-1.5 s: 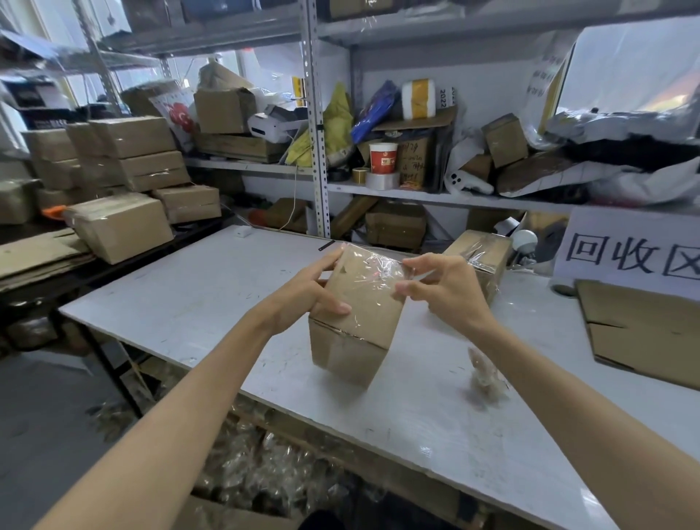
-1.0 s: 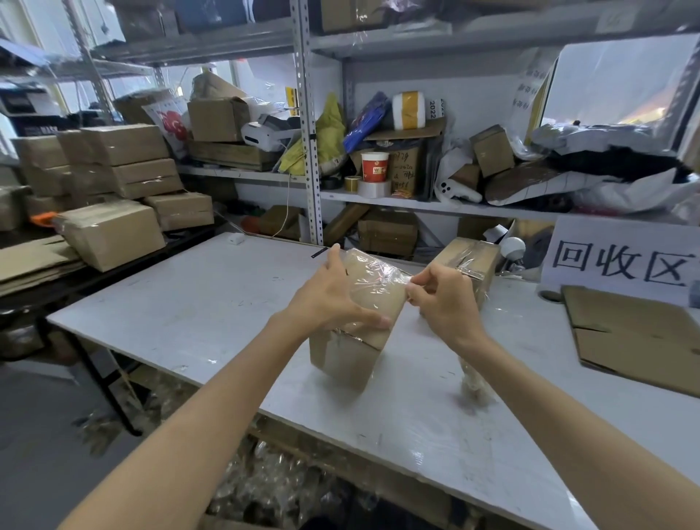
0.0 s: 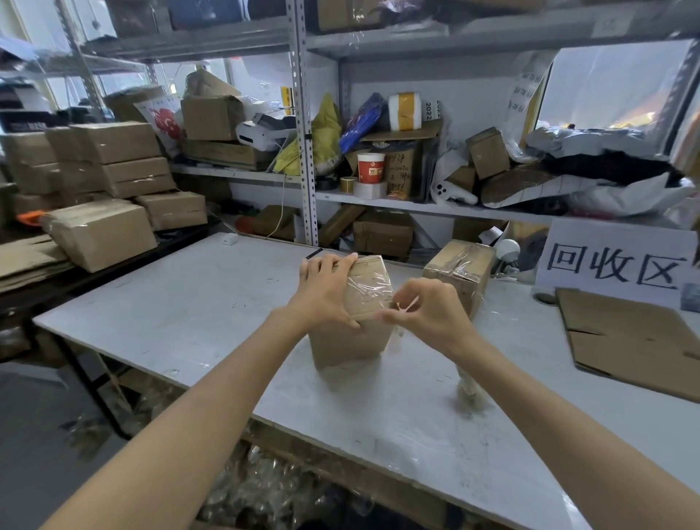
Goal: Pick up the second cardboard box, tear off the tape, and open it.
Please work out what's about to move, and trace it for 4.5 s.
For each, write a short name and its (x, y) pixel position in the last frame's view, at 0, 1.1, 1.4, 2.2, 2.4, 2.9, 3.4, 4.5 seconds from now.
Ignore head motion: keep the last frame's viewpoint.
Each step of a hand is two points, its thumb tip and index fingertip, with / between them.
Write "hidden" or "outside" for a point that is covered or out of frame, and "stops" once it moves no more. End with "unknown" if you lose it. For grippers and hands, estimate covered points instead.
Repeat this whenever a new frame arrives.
small brown cardboard box: (352, 314) (363, 327) (362, 327) (359, 313) (355, 304) (343, 314) (340, 316) (349, 314)
strip of clear packing tape: (383, 298) (384, 311) (380, 303) (387, 290) (383, 285) (376, 302) (367, 302) (373, 295)
left hand: (368, 328)/(355, 250) (392, 329)/(344, 249) (394, 322)/(341, 269) (375, 321)/(351, 254) (383, 328)/(358, 252) (363, 337)/(337, 263) (358, 335)/(329, 265) (376, 338)/(341, 267)
right hand: (371, 316)/(392, 310) (388, 329)/(372, 298) (385, 306)/(379, 304) (400, 277)/(397, 271) (376, 292)/(385, 282) (395, 304)/(374, 286) (368, 305)/(358, 298) (383, 294)/(387, 305)

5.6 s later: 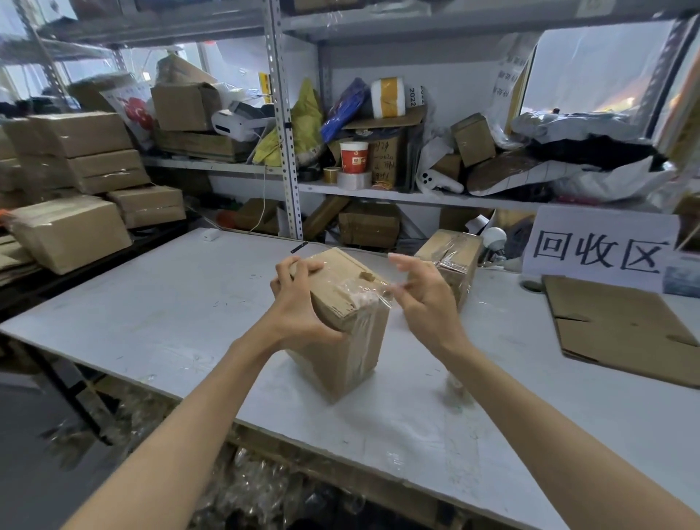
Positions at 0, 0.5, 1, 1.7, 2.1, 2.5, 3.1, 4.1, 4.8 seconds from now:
small brown cardboard box: (341, 323) (342, 320) (338, 322) (330, 327) (333, 327) (331, 327) (327, 327) (328, 329) (337, 318)
strip of clear packing tape: (370, 295) (360, 309) (358, 310) (348, 308) (356, 309) (358, 301) (350, 303) (361, 299) (358, 297)
left hand: (348, 334)/(323, 265) (339, 334)/(325, 262) (339, 325)/(317, 263) (344, 318)/(307, 265) (349, 319)/(313, 265) (340, 314)/(312, 265) (342, 309)/(306, 264) (346, 309)/(300, 268) (347, 306)/(280, 260)
right hand: (392, 281)/(386, 259) (377, 309)/(366, 286) (377, 301)/(394, 311) (353, 305)/(361, 311) (366, 309)/(375, 315) (375, 295)/(381, 289) (363, 303)/(368, 287) (380, 319)/(373, 324) (392, 307)/(397, 295)

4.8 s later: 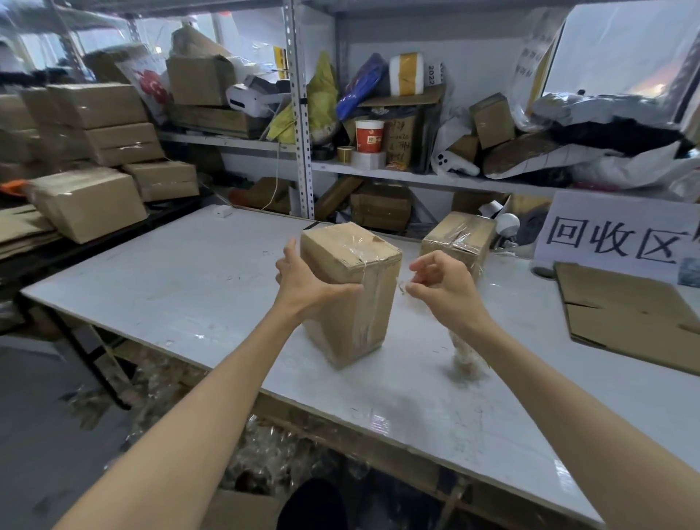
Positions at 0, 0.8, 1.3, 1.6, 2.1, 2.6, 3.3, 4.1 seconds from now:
small brown cardboard box: (350, 293) (353, 266) (338, 281) (341, 287) (339, 281) (342, 284) (356, 301) (374, 307)
strip of clear packing tape: (372, 273) (374, 271) (362, 283) (350, 292) (364, 270) (365, 277) (363, 286) (379, 290)
left hand: (360, 281)/(296, 234) (372, 228)/(314, 191) (338, 235)/(290, 238) (331, 242)/(304, 237) (340, 265)/(311, 250) (336, 266)/(322, 247) (351, 248)/(344, 229) (356, 262)/(352, 237)
right hand: (405, 283)/(411, 271) (409, 242)/(420, 285) (399, 250)/(413, 276) (388, 268)/(386, 247) (365, 321)/(370, 264) (387, 270)/(382, 287) (382, 263)/(378, 252) (400, 260)/(401, 267)

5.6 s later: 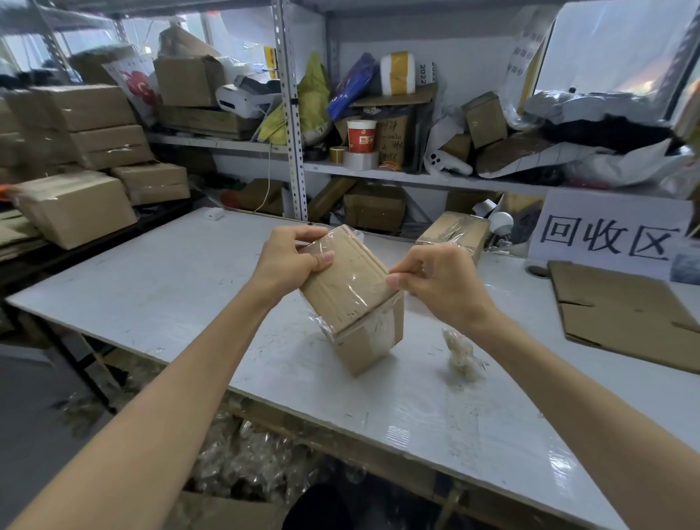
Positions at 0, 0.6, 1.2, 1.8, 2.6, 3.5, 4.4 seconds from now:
small brown cardboard box: (354, 298) (372, 296) (376, 297) (374, 300) (373, 306) (377, 314) (368, 323)
strip of clear packing tape: (366, 293) (392, 284) (403, 283) (400, 285) (399, 286) (385, 278) (414, 273)
left hand: (332, 252)/(328, 226) (352, 258)/(334, 237) (372, 260)/(361, 228) (373, 261)/(353, 230) (362, 340)/(366, 241) (372, 286)/(360, 240) (410, 308)/(337, 227)
right hand: (384, 280)/(387, 275) (408, 265)/(398, 245) (436, 272)/(428, 277) (415, 279)/(418, 277) (409, 278)/(426, 274) (405, 272)/(411, 263) (419, 276)/(417, 272)

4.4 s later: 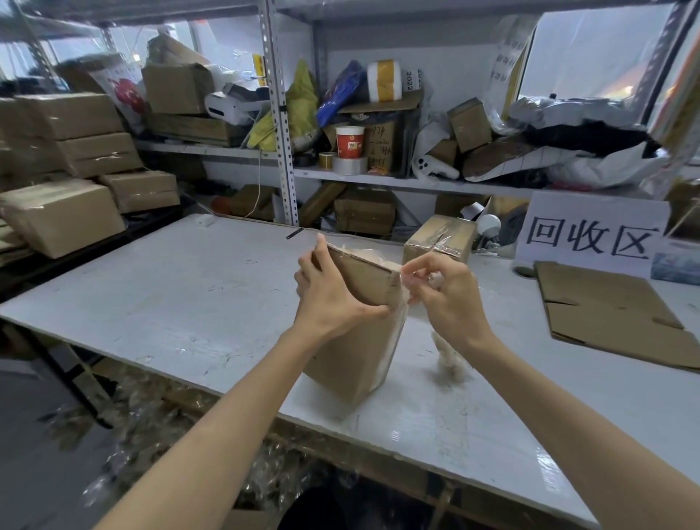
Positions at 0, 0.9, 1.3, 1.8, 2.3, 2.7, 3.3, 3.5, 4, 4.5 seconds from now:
small brown cardboard box: (357, 326) (367, 326) (366, 323) (365, 328) (351, 322) (354, 314) (350, 309) (358, 312) (365, 296) (367, 297)
strip of clear packing tape: (400, 275) (399, 272) (408, 273) (412, 291) (420, 280) (422, 297) (403, 296) (406, 298) (406, 309) (422, 309)
left hand: (398, 309)/(324, 232) (411, 308)/(338, 246) (406, 306)/(330, 241) (412, 315)/(335, 243) (392, 295)/(322, 233) (381, 282)/(316, 229) (369, 275)/(299, 247) (389, 312)/(310, 249) (380, 279)/(322, 252) (382, 317)/(324, 260)
right hand: (405, 278)/(403, 274) (407, 283)/(412, 283) (389, 283)/(415, 265) (392, 273)/(391, 280) (411, 269)/(424, 287) (433, 286)/(439, 281) (412, 284)/(412, 268) (414, 286)/(404, 272) (409, 298)/(400, 311) (405, 314)/(400, 278)

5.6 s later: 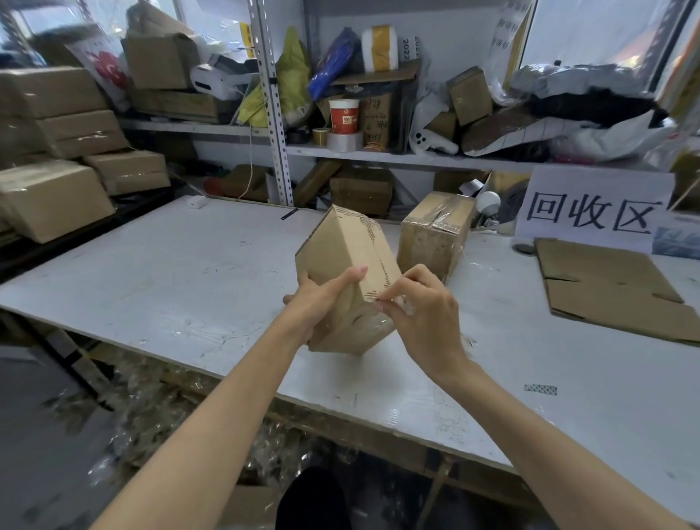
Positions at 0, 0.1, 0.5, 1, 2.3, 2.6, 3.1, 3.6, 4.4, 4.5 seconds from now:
small brown cardboard box: (348, 280) (341, 285) (350, 290) (367, 286) (383, 273) (379, 279) (364, 286) (333, 292) (353, 287) (353, 288)
strip of clear packing tape: (396, 305) (402, 305) (404, 310) (435, 254) (423, 243) (415, 248) (409, 256) (415, 269) (425, 259) (428, 257)
left hand: (367, 266)/(316, 271) (354, 260)/(313, 279) (351, 260)/(320, 287) (392, 347)/(366, 230) (402, 300)/(358, 208) (394, 316)/(343, 211) (384, 303)/(331, 204) (356, 277)/(302, 201) (361, 302)/(318, 235) (363, 296)/(316, 236)
right hand: (377, 302)/(382, 296) (383, 301)/(388, 293) (390, 308)/(404, 311) (411, 259)/(419, 258) (382, 245)/(408, 245) (407, 245)/(406, 191) (409, 253)/(397, 261) (430, 245)/(399, 229) (405, 264)/(412, 260) (405, 257)/(413, 255)

